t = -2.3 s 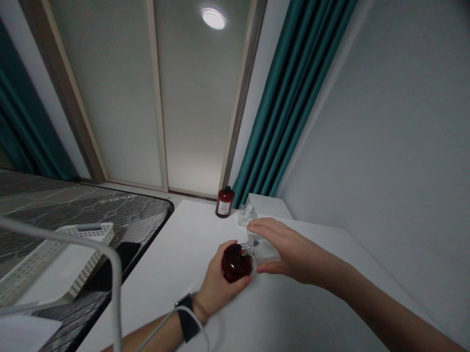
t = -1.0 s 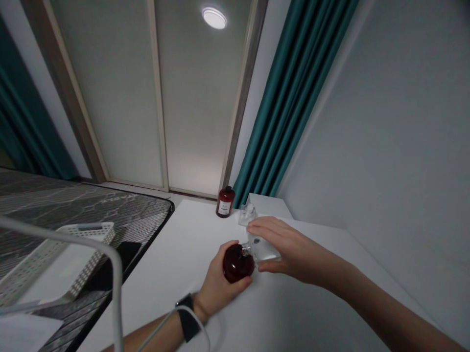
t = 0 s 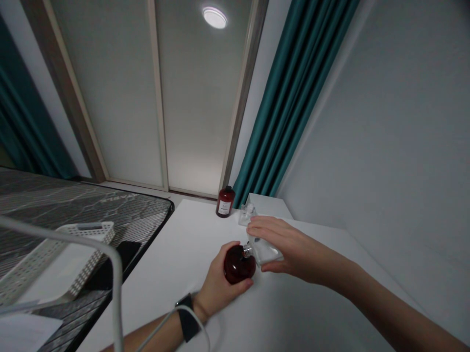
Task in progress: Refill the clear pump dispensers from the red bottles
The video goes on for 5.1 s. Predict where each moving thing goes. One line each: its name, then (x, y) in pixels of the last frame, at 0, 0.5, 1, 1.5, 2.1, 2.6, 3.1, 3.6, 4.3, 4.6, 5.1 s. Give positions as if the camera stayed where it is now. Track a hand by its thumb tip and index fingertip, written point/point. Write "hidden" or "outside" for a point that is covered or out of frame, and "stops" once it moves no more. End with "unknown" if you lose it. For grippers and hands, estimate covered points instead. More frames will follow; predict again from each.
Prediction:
uncapped dark red bottle: (239, 265) (239, 265) (239, 265) (239, 265) (239, 265) (240, 267) (239, 266) (244, 258) (245, 248) stops
clear square dispenser bottle without pump: (266, 249) (266, 248) (266, 248) (266, 247) (265, 248) (267, 250) (267, 244) (273, 247) (266, 214) (251, 205) (248, 204)
left hand: (249, 278)/(239, 244) (248, 279)/(240, 245) (248, 279)/(239, 245) (249, 279)/(239, 244) (249, 277)/(239, 244) (251, 285)/(242, 246) (250, 291)/(242, 242) (242, 261)/(247, 237) (242, 228)/(241, 211) (241, 200)/(241, 188) (244, 211)/(243, 193)
right hand: (263, 270)/(244, 236) (264, 270)/(244, 237) (264, 268)/(243, 237) (266, 268)/(244, 239) (265, 267)/(242, 240) (265, 273)/(246, 236) (264, 253)/(271, 231) (270, 252)/(279, 235) (262, 221)/(273, 205) (248, 214)/(257, 194) (255, 214)/(258, 191)

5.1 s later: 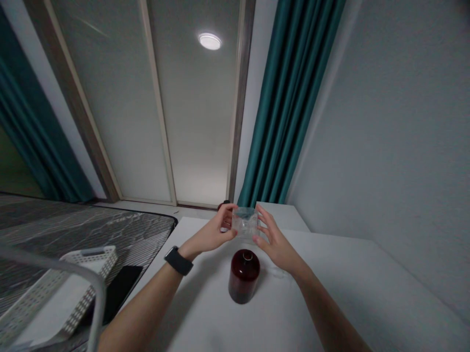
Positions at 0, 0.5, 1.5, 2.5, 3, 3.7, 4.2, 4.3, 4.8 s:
clear square dispenser bottle without pump: (245, 222) (248, 227) (249, 230) stops
left hand: (240, 232)/(238, 209) (240, 241)/(246, 213) (239, 246)/(248, 214) stops
right hand: (252, 235)/(255, 207) (254, 236)/(255, 210) (257, 246)/(257, 213) (259, 247)/(257, 214) stops

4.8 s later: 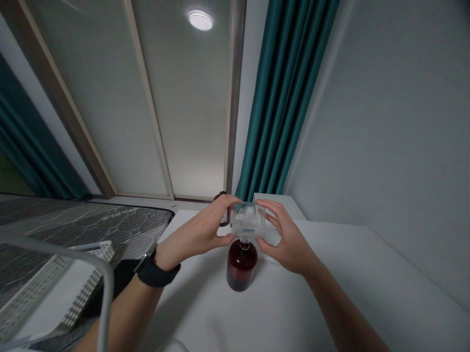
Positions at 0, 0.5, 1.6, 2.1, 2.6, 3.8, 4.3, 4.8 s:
left hand: (235, 234)/(245, 204) (234, 232)/(245, 204) (236, 232)/(247, 204) (236, 232)/(247, 205) (237, 233)/(248, 205) (235, 238)/(247, 215) (235, 237)/(248, 220) (237, 237)/(248, 222)
right hand: (260, 237)/(256, 204) (260, 237)/(257, 204) (261, 237)/(259, 204) (262, 237)/(259, 204) (263, 236)/(260, 204) (255, 242)/(253, 210) (255, 247)/(253, 216) (255, 248)/(254, 216)

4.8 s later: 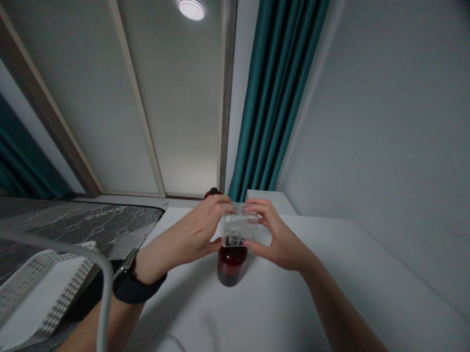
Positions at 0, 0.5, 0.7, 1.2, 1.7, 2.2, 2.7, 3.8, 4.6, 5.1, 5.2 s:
left hand: (227, 234)/(238, 218) (227, 235)/(237, 202) (228, 236)/(237, 204) (228, 236)/(237, 216) (227, 236)/(238, 218) (228, 234)/(237, 203) (230, 238)/(234, 216) (224, 234)/(233, 221) (230, 225)/(235, 200) (232, 232)/(240, 210) (232, 238)/(243, 214)
right hand: (246, 244)/(244, 212) (247, 227)/(246, 202) (246, 226)/(246, 203) (247, 242)/(249, 215) (246, 245)/(249, 217) (246, 225)/(247, 203) (247, 244)/(249, 214) (246, 249)/(248, 221) (246, 230)/(249, 206) (247, 242)/(248, 215) (247, 244)/(247, 216)

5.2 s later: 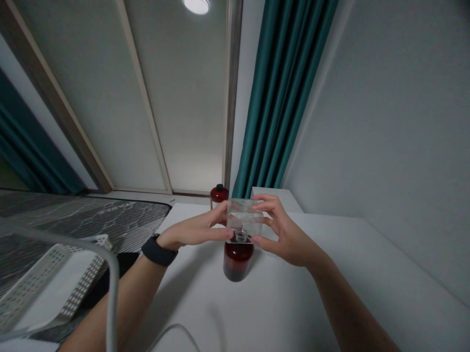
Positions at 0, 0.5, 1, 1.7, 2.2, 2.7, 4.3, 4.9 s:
left hand: (237, 234)/(248, 210) (236, 244)/(249, 213) (237, 245)/(247, 216) (239, 235)/(246, 215) (239, 246)/(248, 216) (237, 248)/(247, 217) unknown
right hand: (252, 240)/(253, 213) (254, 245)/(253, 218) (255, 245)/(254, 219) (255, 239)/(254, 213) (257, 243)/(255, 218) (255, 243)/(253, 219) (255, 231)/(255, 207) (250, 222)/(250, 201)

